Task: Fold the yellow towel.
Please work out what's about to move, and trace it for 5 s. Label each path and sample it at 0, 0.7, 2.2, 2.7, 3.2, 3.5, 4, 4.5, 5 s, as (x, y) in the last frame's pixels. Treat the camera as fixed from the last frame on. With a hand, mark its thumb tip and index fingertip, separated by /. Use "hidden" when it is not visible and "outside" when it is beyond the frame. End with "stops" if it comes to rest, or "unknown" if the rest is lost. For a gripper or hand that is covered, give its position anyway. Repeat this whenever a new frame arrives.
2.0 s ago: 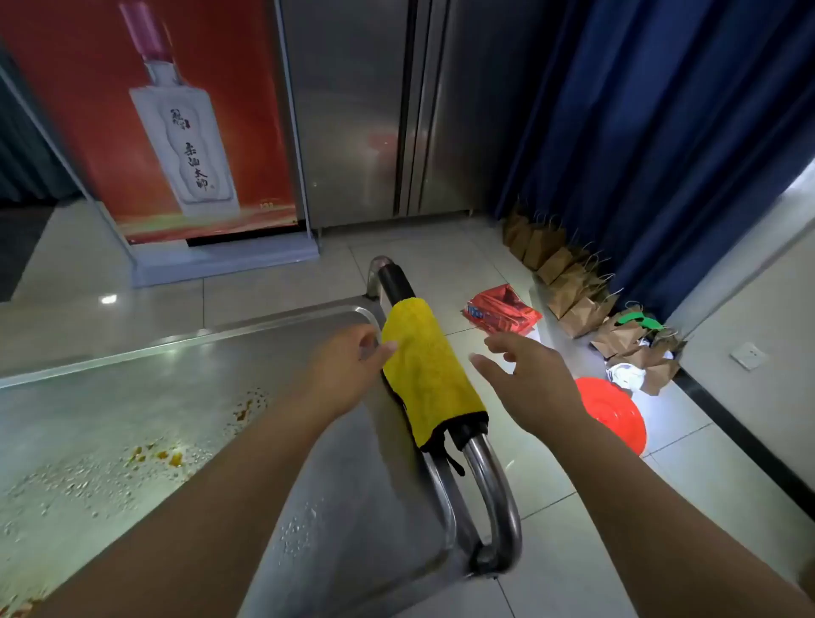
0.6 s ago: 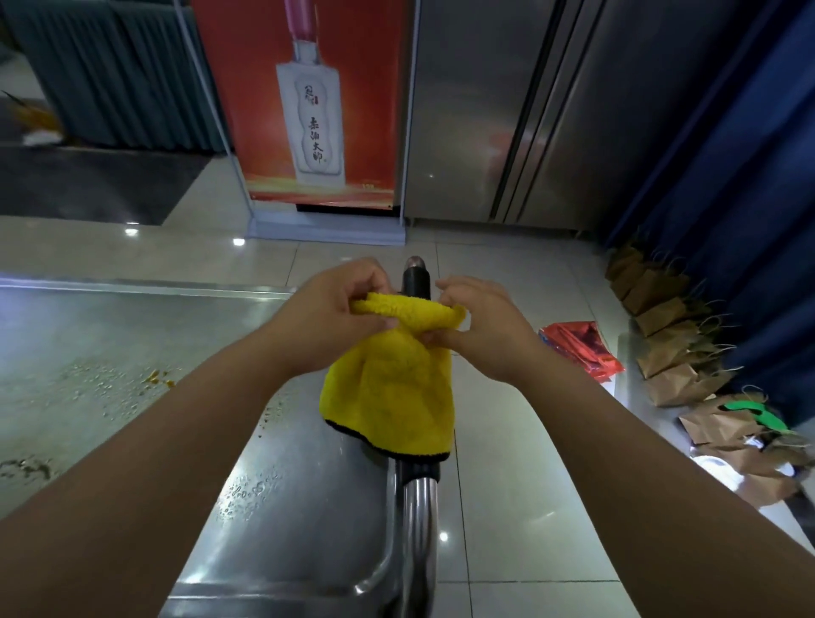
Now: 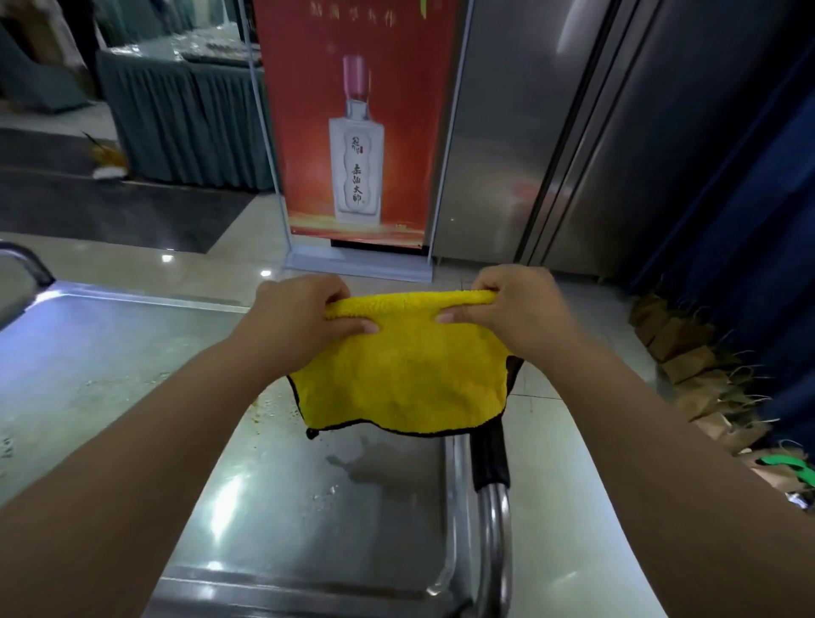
yellow towel with black trim: (401, 363) (140, 376) (86, 375) (109, 398) (71, 423) (56, 411) (54, 428) outside outside
left hand: (383, 321)/(350, 310) (81, 323)/(61, 312) outside (41, 333)/(36, 351) (72, 346)/(90, 343) (51, 351)/(98, 338) (40, 395)/(37, 328) (1, 352)/outside outside
right hand: (433, 319)/(477, 310) (246, 309)/(288, 316) (256, 324)/(272, 323) (198, 340)/(232, 345) (114, 386)/(94, 343) (104, 365)/(59, 334) (142, 361)/(87, 337) (120, 405)/(119, 351) (50, 379)/(67, 362)

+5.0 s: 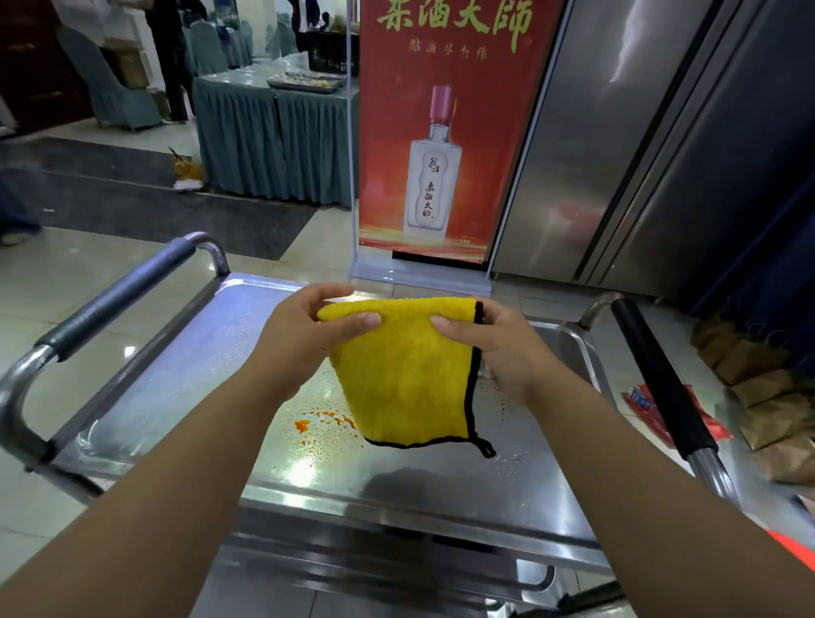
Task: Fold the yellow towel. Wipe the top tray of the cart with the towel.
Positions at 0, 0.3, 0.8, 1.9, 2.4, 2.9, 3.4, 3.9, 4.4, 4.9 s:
yellow towel with black trim: (407, 370) (424, 384) (441, 422) (415, 460) (294, 460) (189, 421) (207, 360) (222, 335) (187, 341) (172, 371)
left hand: (386, 317)/(362, 286) (401, 363)/(383, 329) (409, 344)/(385, 340) (403, 449)/(390, 396) (255, 428)/(250, 388) (151, 378)/(165, 377) (162, 332)/(179, 328) (110, 308)/(115, 302) (87, 330)/(78, 302) (84, 332)/(70, 309)
right hand: (434, 323)/(432, 312) (462, 305)/(453, 301) (481, 365)/(519, 327) (443, 474)/(444, 439) (264, 445)/(286, 429) (145, 414)/(171, 373) (179, 352)/(193, 318) (203, 333)/(198, 302) (164, 355)/(174, 334) (157, 379)/(151, 354)

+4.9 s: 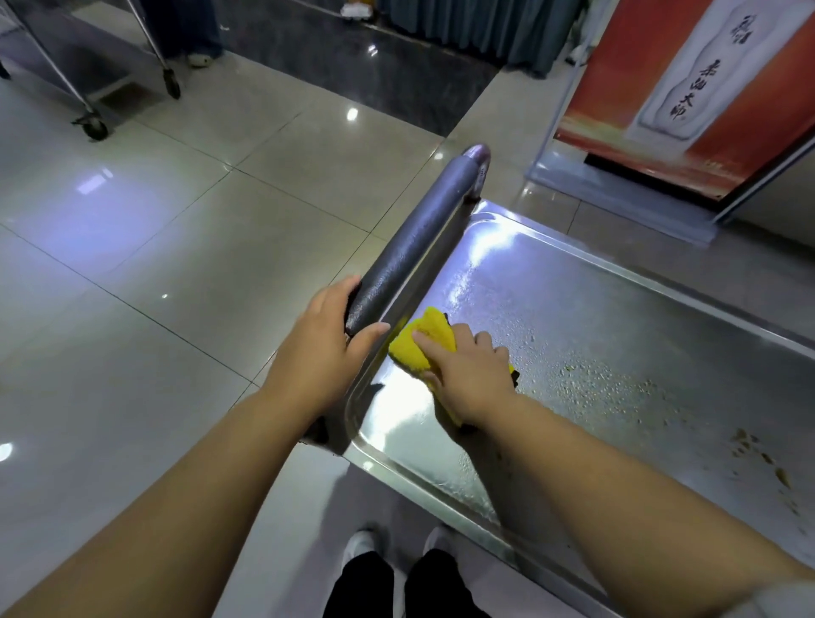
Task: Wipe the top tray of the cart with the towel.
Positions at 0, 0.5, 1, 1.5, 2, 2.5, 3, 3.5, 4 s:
yellow towel with black trim: (439, 357) (431, 333) (390, 416) (451, 352) (404, 432) (494, 369) (426, 443) (514, 394) (468, 457)
left hand: (384, 319)/(362, 272) (375, 318)/(364, 283) (369, 319)/(358, 282) (370, 322)/(358, 288) (365, 328)/(361, 298) (365, 328)/(363, 299) (363, 330)/(362, 300) (362, 330)/(362, 304) (355, 351)/(377, 328)
right hand: (424, 365)/(414, 325) (411, 329)/(422, 285) (369, 440)/(358, 413) (436, 342)/(441, 305) (387, 455)/(377, 418) (477, 363)/(492, 324) (406, 462)/(406, 420) (499, 387)/(512, 349) (452, 479)/(451, 431)

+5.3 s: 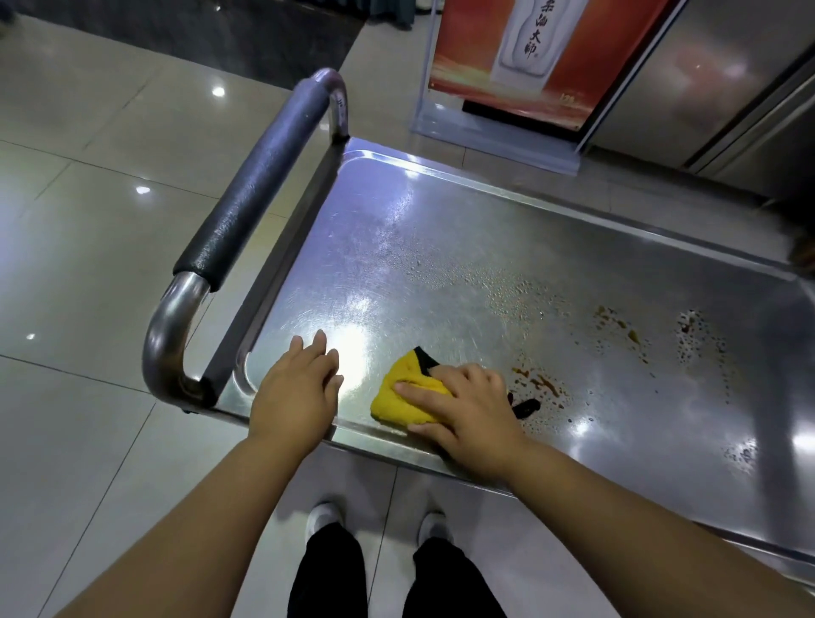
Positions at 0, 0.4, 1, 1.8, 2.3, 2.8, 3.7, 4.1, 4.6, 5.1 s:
yellow towel with black trim: (423, 395) (457, 354) (457, 379) (534, 332) (515, 411) (545, 350) (528, 407) (555, 361) (528, 444) (598, 384)
left hand: (331, 375)/(332, 362) (334, 374)/(334, 365) (336, 375)/(332, 366) (406, 386)/(393, 391) (415, 380)/(389, 359) (412, 386)/(387, 366) (411, 391)/(388, 360) (412, 395)/(392, 360) (411, 400)/(404, 367) (409, 405)/(401, 388)
right hand: (410, 421)/(397, 383) (444, 364)/(435, 326) (446, 403)/(438, 363) (519, 335)/(522, 292) (511, 440)/(490, 397) (533, 357)/(524, 315) (522, 422)/(505, 379) (536, 363)/(543, 320) (526, 465)/(500, 426) (579, 385)/(588, 343)

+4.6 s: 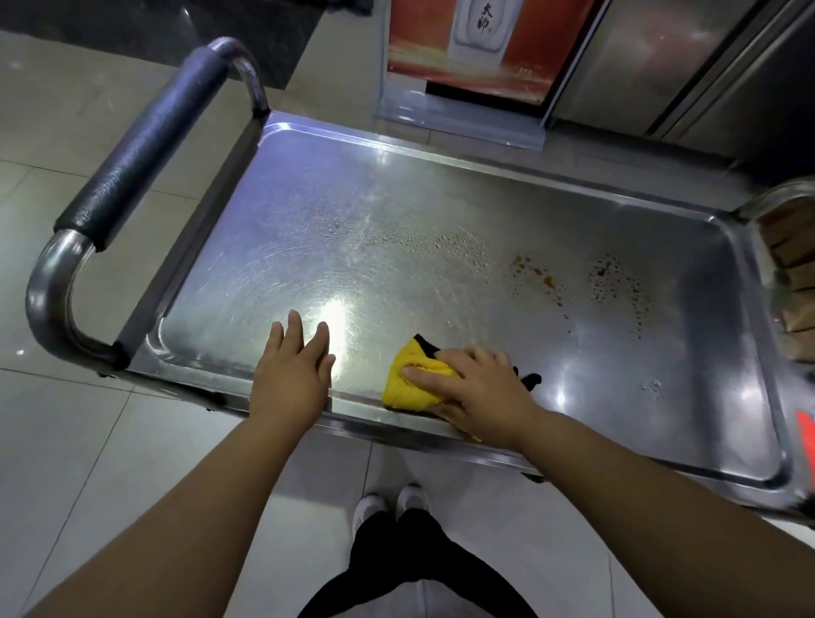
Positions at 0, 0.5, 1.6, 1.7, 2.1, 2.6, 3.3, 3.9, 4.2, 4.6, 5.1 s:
yellow towel with black trim: (432, 384) (506, 326) (556, 318) (540, 328) (524, 319) (514, 334) (564, 340) (589, 348) (616, 319) (613, 369) (645, 329)
left hand: (326, 355)/(321, 325) (326, 360)/(319, 346) (415, 356)/(418, 351) (416, 356)/(417, 352) (420, 352)/(418, 354) (418, 357)/(417, 349) (431, 369)/(418, 351) (489, 362)/(479, 367) (513, 363)/(494, 335) (516, 376)/(485, 344) (510, 376)/(484, 341)
right hand: (428, 403)/(406, 370) (488, 328)/(496, 288) (540, 321)/(543, 280) (525, 333)/(521, 294) (516, 322)/(502, 284) (506, 348)/(489, 313) (552, 356)/(545, 316) (587, 361)/(570, 323) (601, 326)/(603, 283) (608, 388)/(593, 353) (628, 333)/(630, 295)

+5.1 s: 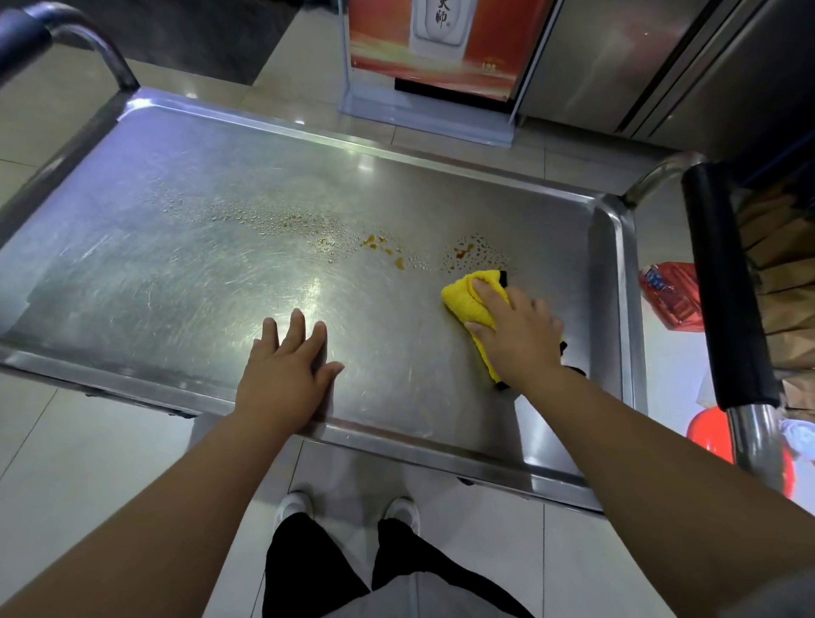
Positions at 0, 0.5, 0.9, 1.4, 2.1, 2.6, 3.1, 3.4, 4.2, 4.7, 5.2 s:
yellow towel with black trim: (488, 312) (445, 387) (463, 354) (439, 367) (426, 412) (472, 381) (511, 382) (507, 392) (543, 316) (523, 336) (537, 374)
left hand: (336, 360)/(319, 323) (327, 364)/(322, 334) (314, 390)/(320, 365) (317, 388)/(322, 363) (316, 394)/(320, 366) (322, 391)/(322, 366) (355, 395)/(349, 388) (388, 377)/(389, 359) (412, 368)/(416, 359) (415, 368)/(417, 360) (416, 370)/(412, 356)
right hand: (468, 317)/(476, 276) (441, 404)/(425, 369) (447, 365)/(443, 323) (432, 376)/(417, 339) (427, 434)/(403, 402) (458, 394)/(453, 352) (497, 384)/(502, 339) (493, 402)/(491, 356) (533, 318)/(532, 278) (521, 344)/(508, 304) (539, 400)/(522, 343)

